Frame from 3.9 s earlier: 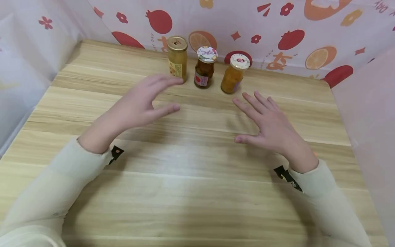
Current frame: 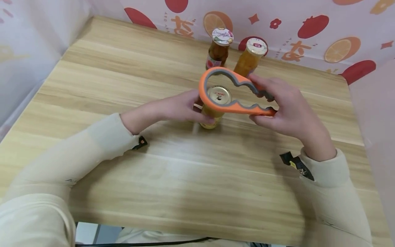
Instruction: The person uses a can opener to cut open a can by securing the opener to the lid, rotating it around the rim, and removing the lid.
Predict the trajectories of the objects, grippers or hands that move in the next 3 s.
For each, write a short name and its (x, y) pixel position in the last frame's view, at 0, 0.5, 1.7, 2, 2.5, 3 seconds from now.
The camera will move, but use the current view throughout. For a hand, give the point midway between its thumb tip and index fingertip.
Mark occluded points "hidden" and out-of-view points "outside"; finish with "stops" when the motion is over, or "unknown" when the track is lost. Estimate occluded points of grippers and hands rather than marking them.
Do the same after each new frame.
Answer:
orange and grey jar opener: (239, 93) (233, 98) (213, 101) (210, 103) stops
left hand: (208, 111) (213, 110) stops
right hand: (240, 98) (236, 100) (213, 102) (212, 104) (219, 104) (220, 103)

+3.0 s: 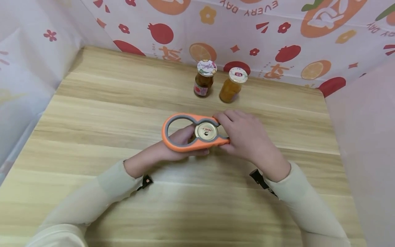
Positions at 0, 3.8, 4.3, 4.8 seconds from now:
right hand: (207, 131) (198, 129) stops

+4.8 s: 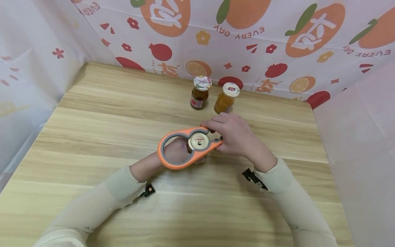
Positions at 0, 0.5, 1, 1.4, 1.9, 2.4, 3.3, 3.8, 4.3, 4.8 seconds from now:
glass jar of pale yellow fruit: (191, 146) (191, 145) (194, 144) (183, 137) (171, 133) (160, 123) (154, 116) (154, 118) stops
gold metal lid with white underside: (199, 141) (202, 137) (213, 141) (218, 142) (220, 144) stops
orange and grey jar opener: (191, 146) (193, 142) (205, 144) (210, 144) (213, 145) (213, 146) stops
right hand: (194, 136) (195, 134) (206, 138) (212, 139) (214, 141) stops

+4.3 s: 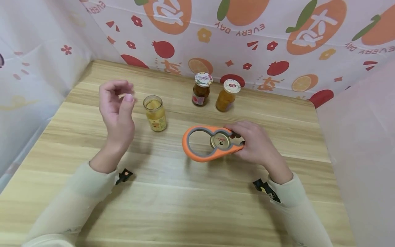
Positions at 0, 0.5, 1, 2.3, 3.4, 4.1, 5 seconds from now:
gold metal lid with white underside: (220, 141) (219, 141) (211, 143) (199, 144) (164, 142) (155, 146) (153, 148)
orange and grey jar opener: (214, 143) (212, 143) (204, 146) (207, 145) (222, 142) stops
left hand: (122, 89) (184, 134) (196, 138) (190, 139) (158, 147) (148, 153) (147, 154)
right hand: (213, 139) (211, 138) (203, 139) (209, 137) (222, 137) (224, 137) (220, 139)

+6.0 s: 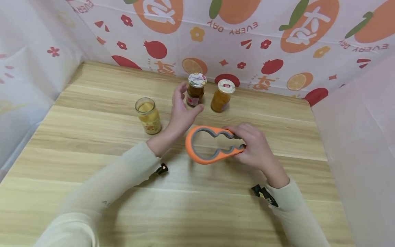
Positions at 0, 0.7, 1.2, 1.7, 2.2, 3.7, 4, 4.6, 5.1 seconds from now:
orange and grey jar opener: (216, 143) (216, 145) (215, 144) (217, 143) (217, 143) (216, 139) (215, 138) (210, 138) (207, 137)
glass jar of dark red fruit: (195, 95) (195, 93) (196, 93) (196, 94) (197, 99) (204, 129) (204, 134) (203, 142) (203, 143)
white floral patterned lid: (197, 80) (197, 80) (197, 80) (198, 81) (200, 87) (208, 117) (209, 123) (210, 135) (211, 138)
left hand: (184, 93) (184, 86) (189, 83) (189, 84) (191, 90) (202, 123) (206, 133) (204, 137) (203, 141)
right hand: (216, 140) (214, 140) (214, 140) (216, 139) (216, 139) (216, 134) (215, 133) (210, 134) (209, 134)

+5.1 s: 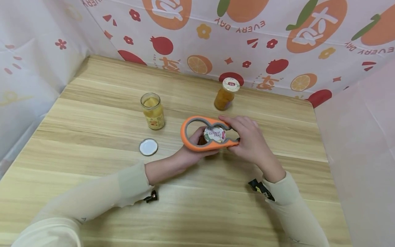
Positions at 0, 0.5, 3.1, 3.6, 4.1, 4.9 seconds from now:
left hand: (207, 137) (207, 136) (201, 119) unknown
right hand: (213, 131) (212, 129) (211, 127) (209, 126) (206, 124) (209, 122)

